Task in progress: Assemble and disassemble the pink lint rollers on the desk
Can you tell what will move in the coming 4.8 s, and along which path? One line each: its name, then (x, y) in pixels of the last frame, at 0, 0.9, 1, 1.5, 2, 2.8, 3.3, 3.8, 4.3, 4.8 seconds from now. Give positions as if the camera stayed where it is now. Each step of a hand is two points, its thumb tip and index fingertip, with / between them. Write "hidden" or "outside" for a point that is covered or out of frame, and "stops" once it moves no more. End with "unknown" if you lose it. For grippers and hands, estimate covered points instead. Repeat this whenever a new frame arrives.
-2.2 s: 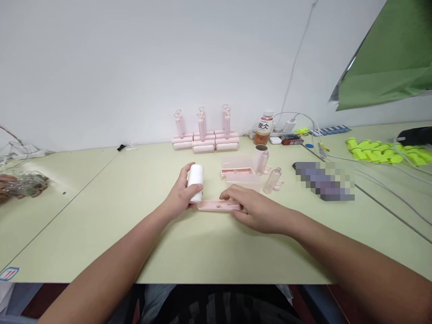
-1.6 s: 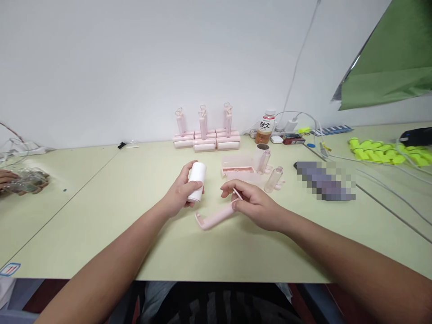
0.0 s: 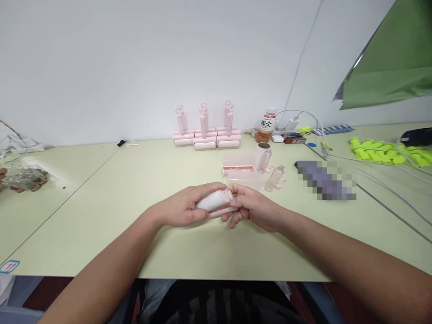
white lint roll: (211, 201) (212, 202) (213, 203) (213, 193) (204, 183) (199, 179) (195, 179) (192, 177) (193, 179) (202, 188)
pink roller frame: (220, 212) (228, 204) (228, 204) (223, 196) (214, 184) (209, 181) (206, 181) (203, 178) (204, 179) (213, 191)
clear pink roller handle: (275, 178) (275, 178) (275, 178) (275, 178) (275, 178) (275, 178) (275, 178) (275, 174) (264, 176) (229, 197)
left hand: (211, 214)/(228, 189) (226, 215)/(216, 202) (226, 216)/(215, 202) (225, 202)/(213, 192) (214, 188)/(203, 186) (203, 187)/(200, 181) (205, 183)/(201, 177) (201, 180)/(202, 175) (201, 181)/(205, 178) (211, 192)/(212, 184)
right hand: (225, 203)/(226, 198) (220, 208)/(230, 200) (220, 208)/(229, 200) (226, 194)/(226, 190) (242, 179)/(237, 171) (265, 161)/(259, 155) (271, 162)/(272, 153) (269, 171)/(276, 173) (271, 158)/(264, 165) (230, 205)/(223, 201)

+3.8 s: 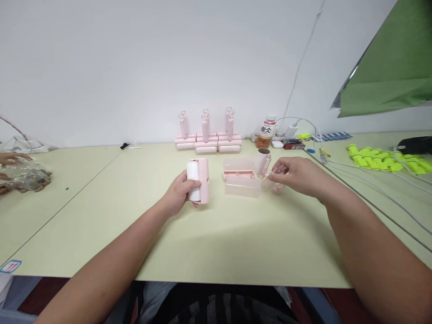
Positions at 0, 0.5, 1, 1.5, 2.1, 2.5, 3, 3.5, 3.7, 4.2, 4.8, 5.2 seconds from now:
white lint roll: (193, 180) (194, 182) (203, 191) (205, 196) (207, 196) (200, 192) (194, 185) (194, 183) (194, 184) (195, 187) (199, 192) (196, 188)
pink roller frame: (204, 181) (204, 183) (214, 194) (215, 199) (218, 199) (210, 194) (205, 185) (205, 183) (205, 184) (205, 188) (210, 193) (206, 189)
clear pink roller handle: (274, 178) (262, 180) (229, 200) (231, 203) (242, 203) (236, 196) (230, 186) (230, 182) (231, 182) (230, 188) (236, 193) (232, 192)
pink hanging loop cap: (278, 189) (278, 189) (278, 189) (278, 189) (278, 189) (278, 189) (278, 189) (266, 178) (258, 179) (253, 189) (267, 196) (260, 198)
left hand: (202, 183)/(203, 178) (202, 184)/(206, 182) (211, 195)/(212, 188) (215, 204)/(213, 189) (219, 204)/(216, 192) (211, 196)/(209, 187) (206, 188)/(205, 182) (205, 185)/(205, 181) (205, 185)/(205, 181) (207, 188)/(207, 184) (212, 194)/(213, 191) (209, 190)/(208, 187)
right hand: (268, 175)/(275, 178) (270, 163)/(264, 169) (230, 208)/(223, 205) (227, 209)/(223, 209) (234, 187)/(232, 187) (278, 157)/(290, 153) (273, 176)/(270, 175) (264, 181)/(269, 181) (259, 176)/(259, 178) (249, 190)/(259, 188) (256, 173)/(247, 183) (250, 180)/(240, 179)

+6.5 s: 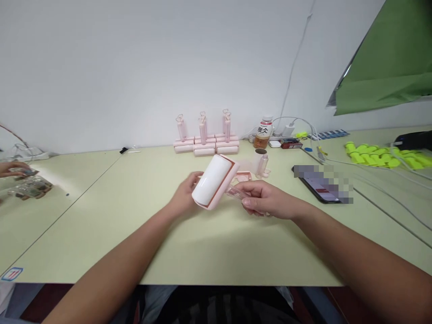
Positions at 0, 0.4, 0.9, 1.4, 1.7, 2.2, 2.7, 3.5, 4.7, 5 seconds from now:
white lint roll: (212, 180) (209, 183) (208, 189) (211, 170) (215, 162) (212, 166) (203, 167) (181, 154) stops
pink roller frame: (223, 186) (219, 188) (216, 192) (221, 177) (223, 172) (216, 175) (206, 171) (182, 149) stops
clear pink roller handle: (239, 193) (235, 197) (233, 202) (240, 192) (240, 189) (230, 194) (215, 180) (178, 138) stops
pink hanging loop cap: hidden hidden hidden (262, 213) (260, 210) (246, 217) (223, 186) (174, 127) stops
translucent roller cover: hidden (195, 176) (205, 188) (209, 169) (214, 161) (212, 165) (204, 165) (181, 156) stops
white lint roll: (259, 161) (259, 161) (259, 161) (259, 161) (259, 161) (259, 161) (259, 161) (259, 161) (250, 137) (221, 169)
left hand: (207, 185)/(203, 174) (197, 176)/(198, 167) (210, 189)/(211, 173) (197, 164)/(207, 170) (197, 162)/(202, 164) (239, 222)/(255, 212) (216, 183)/(217, 177) (178, 132)/(176, 131) (235, 133)/(232, 136) (209, 159)/(203, 161)
right hand: (241, 202)/(229, 198) (235, 200)/(223, 193) (230, 203)/(222, 204) (237, 191)/(224, 187) (237, 185)/(226, 182) (228, 192)/(218, 191) (234, 200)/(213, 190) (222, 218)/(210, 202) (228, 198)/(223, 188) (225, 202)/(220, 186)

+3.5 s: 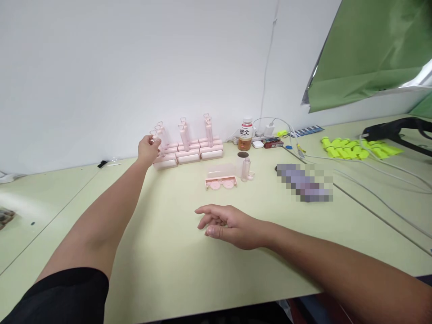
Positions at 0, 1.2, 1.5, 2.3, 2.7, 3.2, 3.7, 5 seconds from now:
white lint roll: (242, 164) (227, 143) (197, 180) (197, 202) (197, 204) (201, 205) stops
round pink end cap: (215, 185) hidden hidden hidden hidden hidden (222, 213) (222, 207)
left hand: (159, 140)/(157, 139) (216, 138)/(214, 141) (191, 168)/(184, 171) (204, 206)/(200, 194) (206, 209)/(204, 196) (208, 215)/(207, 202) stops
right hand: (207, 232)/(195, 215) (215, 206)/(209, 196) (212, 210)/(207, 193) (217, 205)/(212, 206) (217, 212)/(214, 212) (223, 209)/(221, 211) (227, 214)/(231, 214) (225, 209)/(224, 207)

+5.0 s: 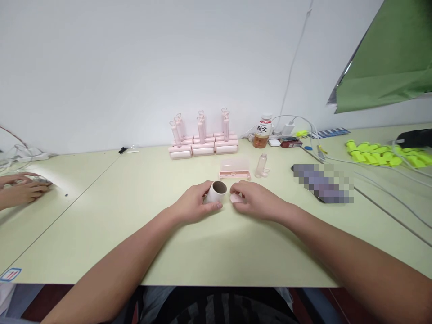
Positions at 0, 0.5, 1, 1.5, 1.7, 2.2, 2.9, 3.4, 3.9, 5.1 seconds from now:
white lint roll: (216, 193) (217, 196) (217, 197) (216, 196) (216, 199) (216, 193) (209, 192) (206, 188) (203, 192) (215, 184)
round pink end cap: (235, 198) (229, 190) (227, 191) (227, 190) (225, 193) (225, 186) (213, 176) (206, 171) (198, 176) hidden
round pink end cap: hidden hidden hidden hidden hidden hidden (242, 186) (242, 186) (237, 197) (232, 184)
left hand: (221, 205)/(220, 193) (223, 211)/(223, 197) (224, 211)/(224, 197) (224, 211)/(224, 196) (224, 211)/(224, 198) (223, 205)/(221, 191) (218, 194)/(210, 171) (214, 186)/(204, 171) (209, 180)/(195, 176) (206, 175)/(200, 177)
right hand: (237, 201)/(235, 199) (231, 194)/(233, 193) (229, 197)/(232, 197) (230, 197)/(231, 196) (229, 200)/(231, 198) (231, 196)/(227, 181) (265, 157)/(270, 148) (254, 168)/(254, 168) (240, 201)/(242, 205) (230, 189)/(237, 192)

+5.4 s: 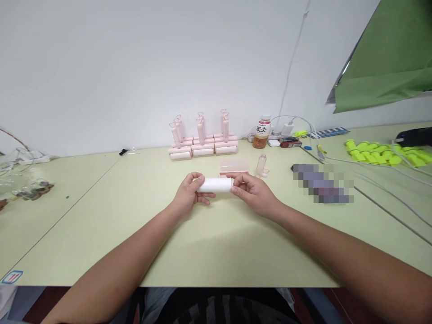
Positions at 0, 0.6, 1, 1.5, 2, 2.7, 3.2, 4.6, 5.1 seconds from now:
white lint roll: (215, 185) (208, 177) (210, 175) (212, 177) (205, 172) (205, 174) (203, 174) (217, 202) (218, 205)
round pink end cap: (232, 184) (223, 173) (226, 171) (228, 173) (222, 168) (222, 171) (220, 171) hidden hidden
pink roller frame: (234, 175) (234, 175) (234, 175) (234, 175) (234, 175) (234, 176) (231, 183) (235, 216) (235, 219)
left hand: (207, 176)/(202, 179) (199, 169)/(197, 173) (209, 179)/(205, 174) (209, 179)/(205, 174) (201, 172)/(198, 171) (200, 173)/(196, 172) (198, 172)/(195, 172) (216, 187)/(215, 188) (220, 192)/(221, 191)
right hand: (230, 188)/(236, 190) (232, 194)/(227, 176) (231, 199)/(224, 167) (232, 194)/(227, 167) (260, 163)/(267, 151) (244, 187)/(245, 186) (242, 187)/(244, 188) (230, 189)/(237, 196) (227, 190)/(236, 198)

